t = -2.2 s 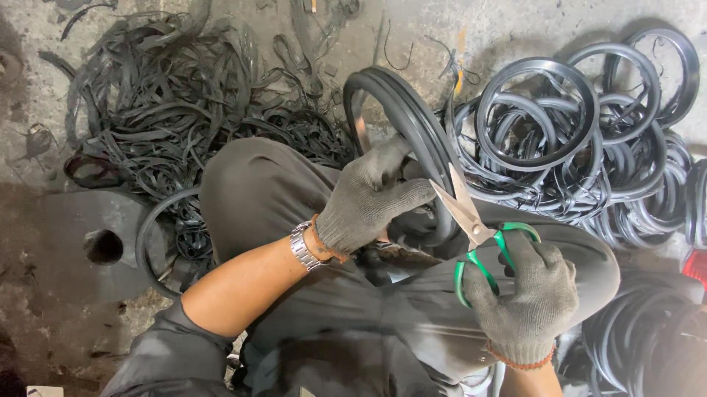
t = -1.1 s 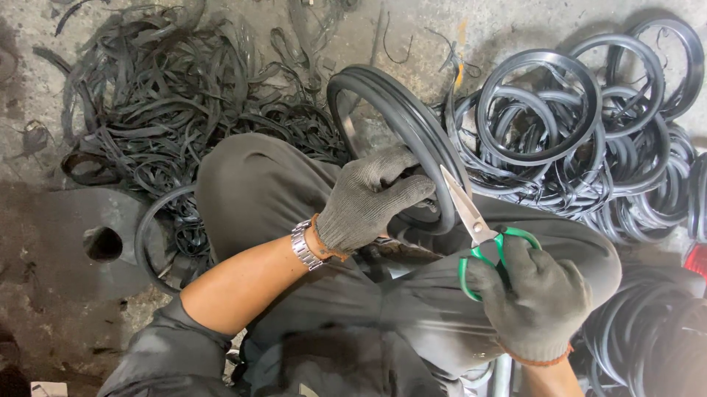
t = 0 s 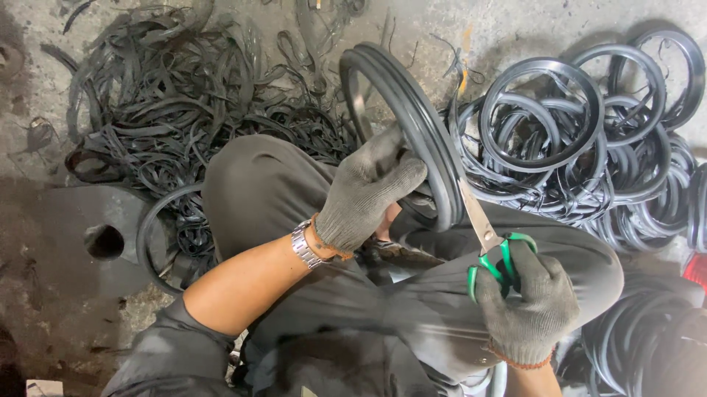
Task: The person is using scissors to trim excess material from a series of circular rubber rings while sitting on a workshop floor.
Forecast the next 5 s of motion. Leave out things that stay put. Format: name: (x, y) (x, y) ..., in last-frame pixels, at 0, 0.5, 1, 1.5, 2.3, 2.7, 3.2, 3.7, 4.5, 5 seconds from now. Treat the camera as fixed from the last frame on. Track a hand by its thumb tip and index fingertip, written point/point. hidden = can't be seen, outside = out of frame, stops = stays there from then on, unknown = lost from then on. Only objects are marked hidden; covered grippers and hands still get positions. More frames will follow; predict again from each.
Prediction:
black grooved rubber ring: (402, 135) (399, 134) (406, 137) (401, 135) (400, 136) (411, 154) (399, 138) stops
green-handled scissors: (488, 236) (484, 239) (481, 237) (481, 234) (481, 229) (500, 230) (480, 241) (475, 242) (475, 237) (475, 234)
left hand: (422, 169)/(429, 150) (424, 178)/(432, 153) (426, 184)/(436, 160) (424, 180)/(433, 157) (424, 178)/(432, 153) (425, 176)/(433, 131) (408, 161)/(421, 135) (406, 158)/(416, 132) (407, 159)/(416, 132) (416, 168)/(426, 146)
right hand: (476, 270)/(511, 242) (471, 269)/(506, 244) (468, 271)/(508, 242) (469, 269)/(509, 240) (470, 266)/(513, 238) (493, 263)/(518, 236) (465, 276)/(505, 247) (462, 274)/(501, 248) (464, 269)/(506, 245) (466, 265)/(509, 242)

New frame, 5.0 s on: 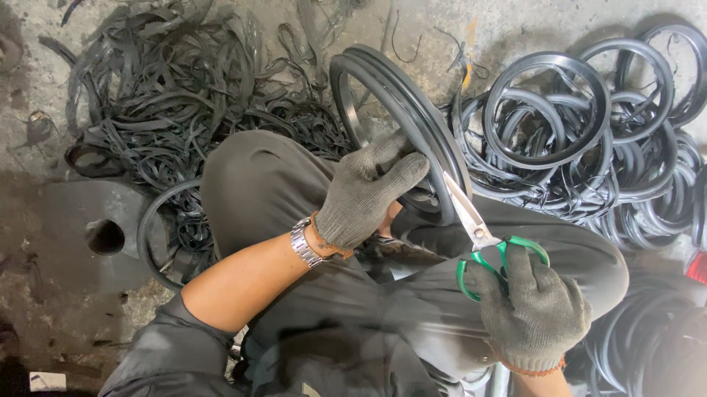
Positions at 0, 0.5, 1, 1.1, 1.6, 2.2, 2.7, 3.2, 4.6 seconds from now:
black grooved rubber ring: (400, 132) (411, 143) (410, 142) (408, 142) (406, 140) (410, 142) (408, 146) (417, 151) (408, 144)
green-handled scissors: (479, 234) (501, 227) (482, 239) (481, 237) (506, 230) (482, 235) (509, 231) (492, 242) (491, 237)
left hand: (421, 166)/(432, 144) (434, 181)/(446, 159) (430, 183)/(440, 163) (430, 181)/(438, 161) (428, 180)/(441, 161) (435, 191)/(443, 167) (437, 190)/(444, 171) (434, 185)/(451, 174) (433, 189)/(439, 170)
right hand: (469, 265)/(513, 243) (492, 258)/(521, 234) (468, 268)/(511, 243) (459, 270)/(509, 245) (494, 261)/(521, 242) (464, 268)/(510, 241) (499, 259)/(522, 242) (485, 275)/(516, 248) (480, 269)/(517, 242)

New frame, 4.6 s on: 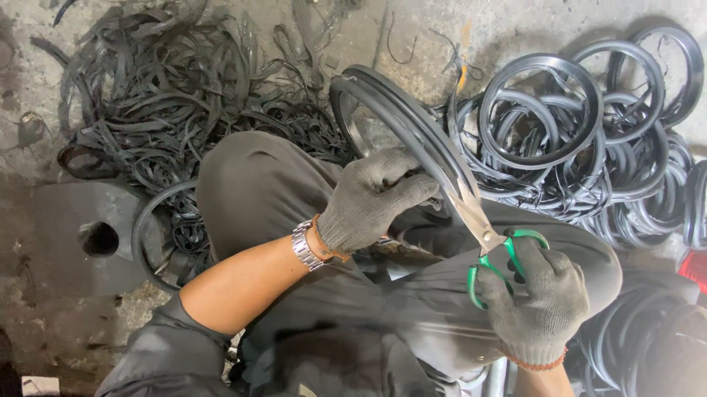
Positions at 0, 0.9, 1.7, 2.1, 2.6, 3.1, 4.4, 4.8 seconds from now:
black grooved rubber ring: (404, 143) (414, 161) (398, 144) (398, 135) (405, 150) (397, 142) (392, 135) (396, 140)
green-handled scissors: (488, 236) (514, 224) (476, 232) (503, 233) (479, 236) (489, 229) (480, 224) (480, 225)
left hand: (430, 187)/(436, 170) (429, 185)/(438, 137) (417, 174)/(426, 154) (424, 182)/(432, 157) (429, 187)/(435, 153) (425, 184)/(430, 150) (417, 174)/(428, 156) (421, 178)/(427, 161)
right hand: (478, 268)/(514, 240) (506, 254)/(524, 237) (460, 258)/(501, 237) (495, 261)/(518, 239) (466, 265)/(506, 239) (477, 257)/(508, 238) (474, 254)/(504, 226) (473, 254)/(504, 227)

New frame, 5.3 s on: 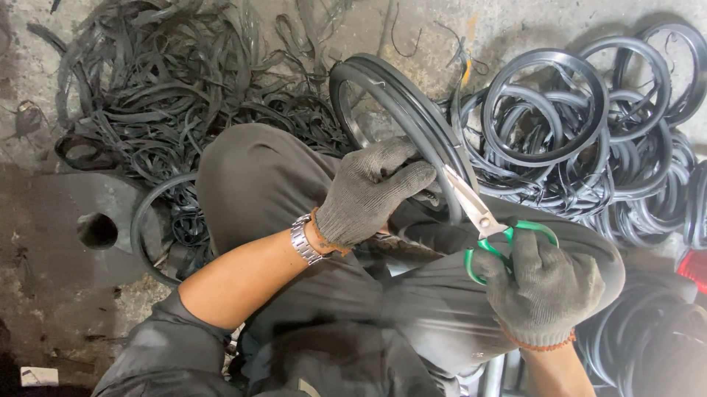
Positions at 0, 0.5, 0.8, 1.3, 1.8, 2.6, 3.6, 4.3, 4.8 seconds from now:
black grooved rubber ring: (403, 135) (409, 148) (408, 138) (406, 138) (411, 143) (406, 140) stops
green-handled scissors: (486, 223) (500, 225) (488, 230) (484, 224) (505, 226) (484, 225) (491, 237) (501, 233) (493, 233)
left hand: (428, 175)/(439, 159) (430, 173)/(441, 145) (432, 181)/(441, 160) (430, 180)/(442, 156) (438, 182)/(443, 148) (430, 175)/(438, 156) (422, 169)/(431, 146) (439, 189)/(447, 167) (434, 187)/(439, 166)
right hand: (476, 251)/(520, 236) (494, 257)/(519, 231) (478, 261)/(514, 229) (471, 252)/(516, 228) (500, 256)/(525, 230) (471, 254)/(514, 232) (474, 263)/(516, 236) (491, 260)/(524, 235) (479, 261)/(521, 237)

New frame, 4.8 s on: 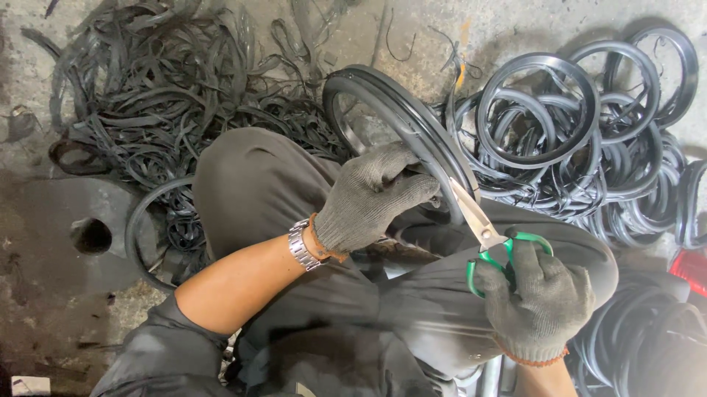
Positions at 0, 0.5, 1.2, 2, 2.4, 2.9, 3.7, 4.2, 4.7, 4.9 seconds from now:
black grooved rubber ring: (401, 141) (401, 140) (413, 160) (410, 148) (400, 143) (406, 143) (412, 156) (404, 133) (399, 141) (405, 139)
green-handled scissors: (488, 234) (489, 233) (520, 214) (483, 232) (486, 228) (484, 232) (514, 230) (483, 236) (507, 234) (487, 233)
left hand: (431, 188)/(435, 167) (434, 190)/(437, 166) (446, 209)/(459, 181) (433, 186)/(441, 168) (428, 186)/(435, 169) (432, 188)/(438, 170) (431, 183)/(440, 149) (429, 184)/(440, 161) (426, 175)/(437, 148) (427, 177)/(434, 141)
right hand: (475, 262)/(516, 237) (477, 266)/(521, 242) (506, 250)/(526, 242) (465, 265)/(510, 238) (479, 259)/(517, 237) (478, 265)/(512, 238) (504, 260)/(528, 235) (468, 265)/(511, 238) (502, 262)/(524, 240) (478, 265)/(512, 239)

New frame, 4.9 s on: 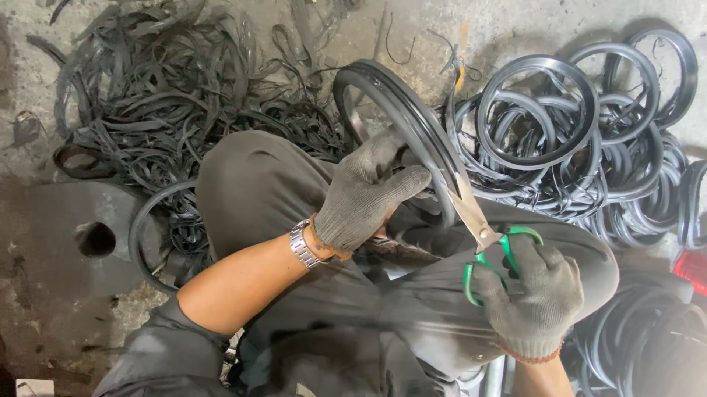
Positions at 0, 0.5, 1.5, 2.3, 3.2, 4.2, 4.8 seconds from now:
black grooved rubber ring: (402, 141) (391, 133) (402, 139) (400, 143) (398, 141) (393, 131) (413, 158)
green-handled scissors: (485, 234) (482, 231) (476, 223) (512, 217) (479, 220) (480, 229) (498, 226)
left hand: (424, 178)/(431, 143) (422, 176)/(430, 138) (428, 184)/(435, 156) (427, 183)/(434, 149) (432, 193)/(437, 164) (427, 184)/(436, 155) (428, 179)/(437, 136)
right hand: (476, 266)/(510, 240) (470, 258)/(508, 235) (465, 258)/(504, 226) (495, 247)/(518, 225) (467, 254)/(506, 237) (467, 260)/(509, 236) (481, 265)/(514, 235)

